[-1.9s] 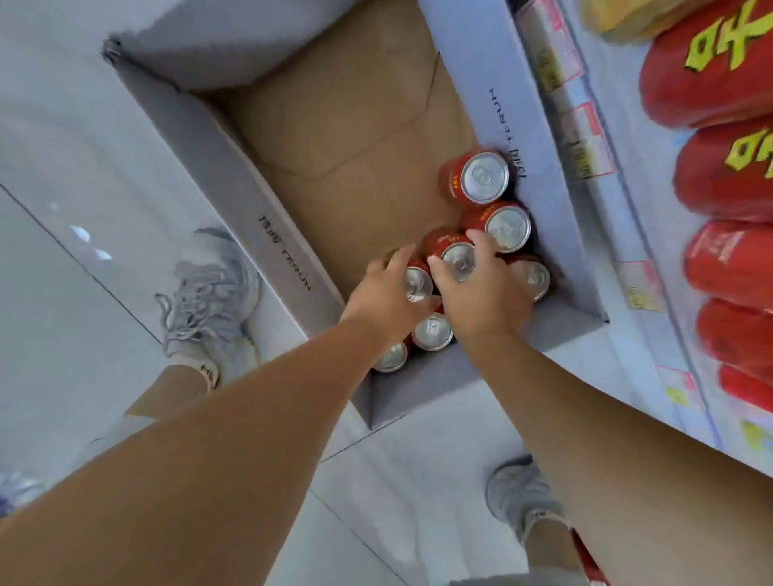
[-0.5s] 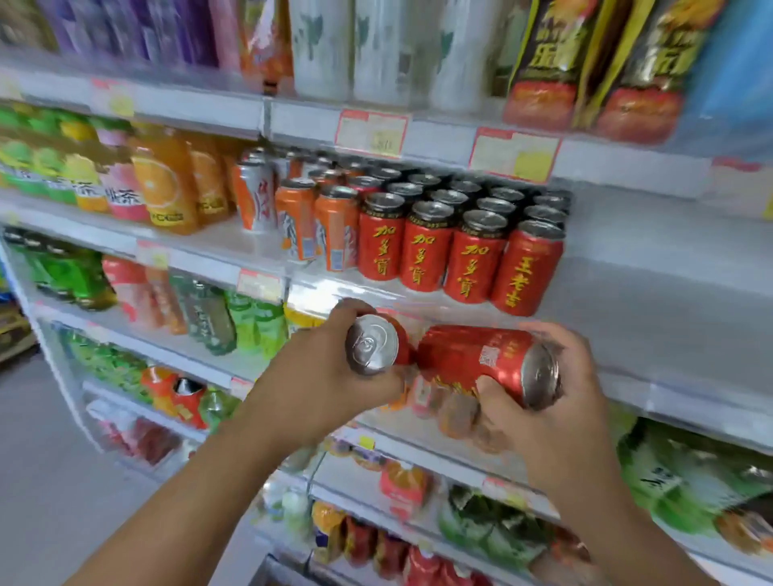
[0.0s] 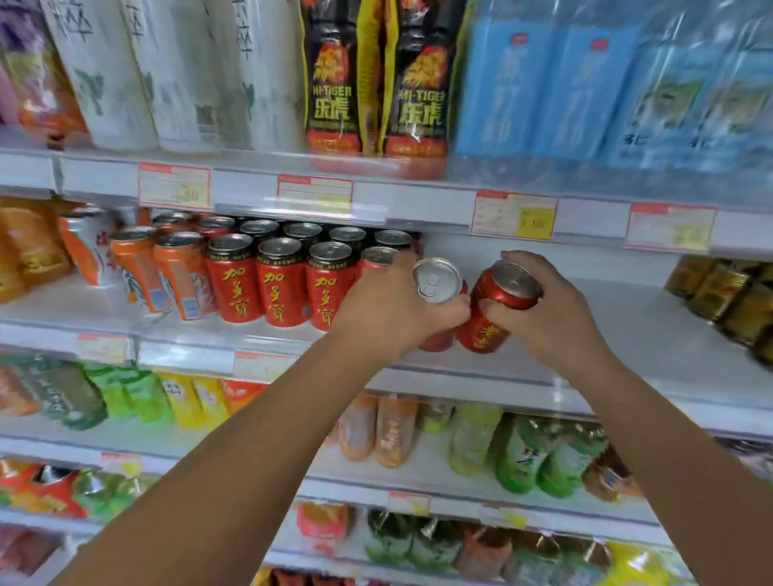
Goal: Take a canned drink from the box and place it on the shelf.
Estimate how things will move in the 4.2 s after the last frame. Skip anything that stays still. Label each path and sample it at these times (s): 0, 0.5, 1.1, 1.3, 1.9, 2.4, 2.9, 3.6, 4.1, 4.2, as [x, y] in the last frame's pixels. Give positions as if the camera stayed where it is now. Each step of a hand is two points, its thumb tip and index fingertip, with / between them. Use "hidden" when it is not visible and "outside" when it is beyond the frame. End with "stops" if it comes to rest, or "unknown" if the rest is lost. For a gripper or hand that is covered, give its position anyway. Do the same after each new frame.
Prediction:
red Wanglaoji drink can: [498, 307] [512, 305] [506, 297] [473, 277] [450, 246] [443, 242] [438, 234] stops
red Wanglaoji drink can: [438, 302] [460, 307] [459, 310] [447, 312] [432, 307] [432, 307] [434, 308] [440, 259] [436, 252] [436, 252]
left hand: [468, 305]/[430, 283] [504, 290]/[445, 281] [485, 330]/[446, 274] [479, 329]/[437, 282] [467, 320]/[410, 278] [466, 321]/[410, 279] [431, 353]/[416, 302] [403, 374]/[385, 348] [349, 380]/[338, 353] [295, 426]/[292, 410]
right hand: [481, 308]/[496, 255] [496, 300]/[518, 256] [494, 318]/[504, 278] [461, 304]/[474, 265] [438, 260]/[459, 240] [434, 259]/[457, 242] [442, 345]/[440, 287] [429, 275]/[450, 249] [443, 270]/[453, 251] [419, 322]/[418, 301]

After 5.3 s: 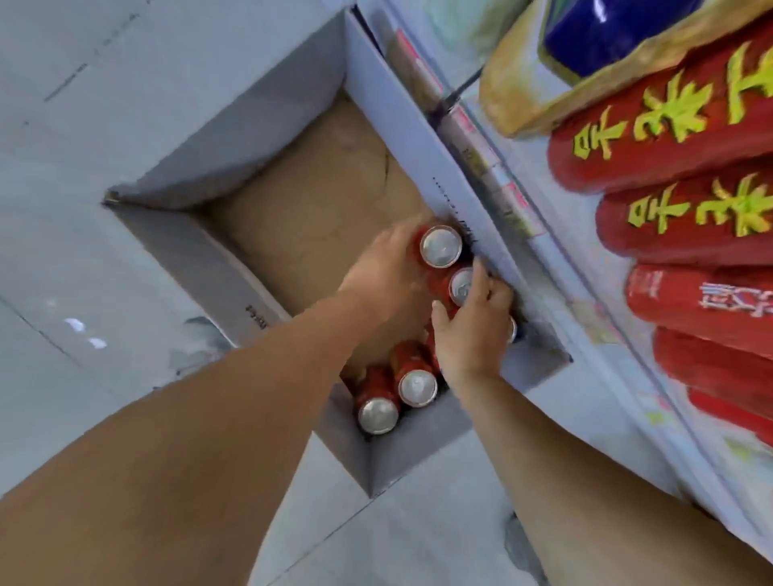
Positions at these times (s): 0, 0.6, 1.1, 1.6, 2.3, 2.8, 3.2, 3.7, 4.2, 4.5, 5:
red Wanglaoji drink can: [437, 246] [357, 263] hidden hidden hidden hidden hidden hidden hidden hidden hidden
left hand: [449, 282]/[438, 233] [382, 302]/[352, 237] unknown

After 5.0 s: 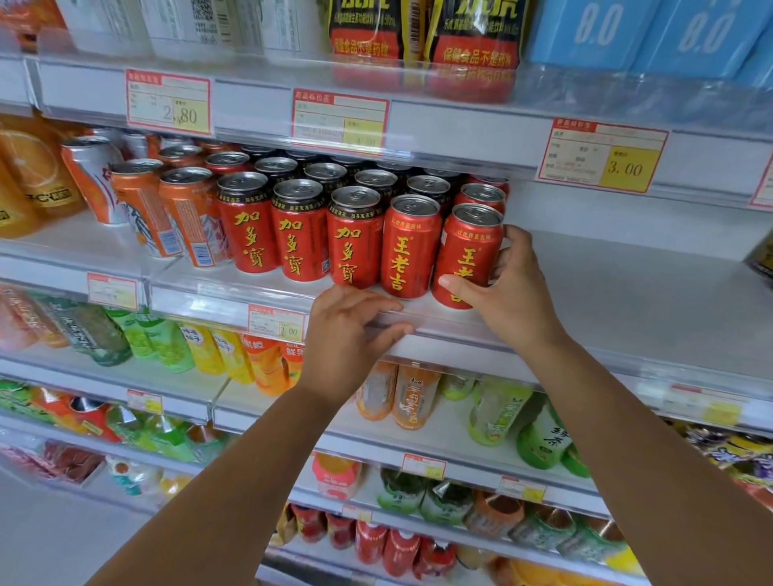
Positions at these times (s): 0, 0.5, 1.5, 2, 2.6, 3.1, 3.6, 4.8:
red Wanglaoji drink can: outside outside outside outside [204, 521] [291, 371] [569, 269] [530, 209]
red Wanglaoji drink can: outside outside outside outside [138, 573] [162, 366] [420, 270] [464, 283]
left hand: [412, 323]/[400, 307] [295, 383]/[303, 361] outside outside [161, 585]/[153, 559] [194, 371]/[179, 338] [446, 265]/[424, 258] [502, 249]/[475, 241]
right hand: [440, 279]/[492, 225] [412, 379]/[425, 354] outside outside [201, 557]/[209, 501] [283, 412]/[317, 338] [554, 269]/[579, 215] [517, 218]/[550, 191]

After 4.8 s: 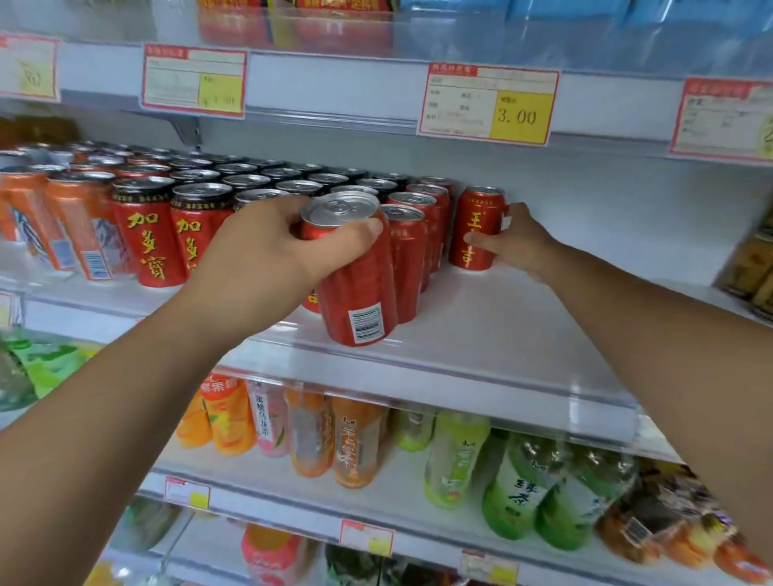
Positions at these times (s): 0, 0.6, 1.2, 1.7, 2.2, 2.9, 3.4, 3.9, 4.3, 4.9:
red Wanglaoji drink can: [477, 228] [471, 223] [473, 186] [473, 186] [473, 186] hidden hidden hidden hidden hidden
red Wanglaoji drink can: [350, 268] [362, 272] [487, 270] [480, 274] [473, 238] [471, 221] stops
left hand: [385, 219]/[373, 225] [402, 213]/[364, 244] [454, 236]/[436, 237] [393, 369]/[379, 337] [394, 367]/[382, 338] [208, 496]/[216, 458] outside outside outside outside
right hand: [462, 237]/[498, 211] [465, 223]/[495, 196] [453, 304]/[476, 238] [454, 292]/[502, 238] [457, 253]/[492, 228] [318, 476]/[305, 454] outside outside outside outside

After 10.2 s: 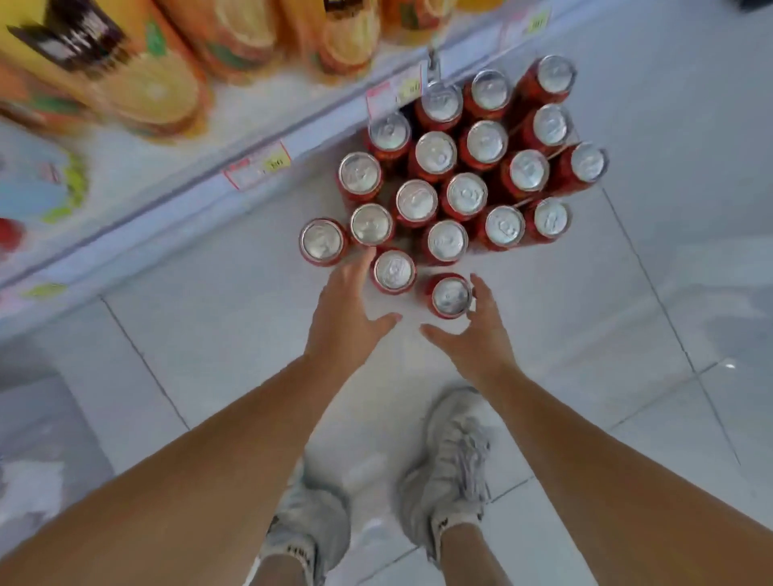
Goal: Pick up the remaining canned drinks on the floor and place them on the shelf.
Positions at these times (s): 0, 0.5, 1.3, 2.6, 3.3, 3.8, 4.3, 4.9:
left hand: [402, 315]/[370, 249] [406, 308]/[392, 254] unknown
right hand: [419, 325]/[471, 275] [431, 315]/[467, 278] unknown

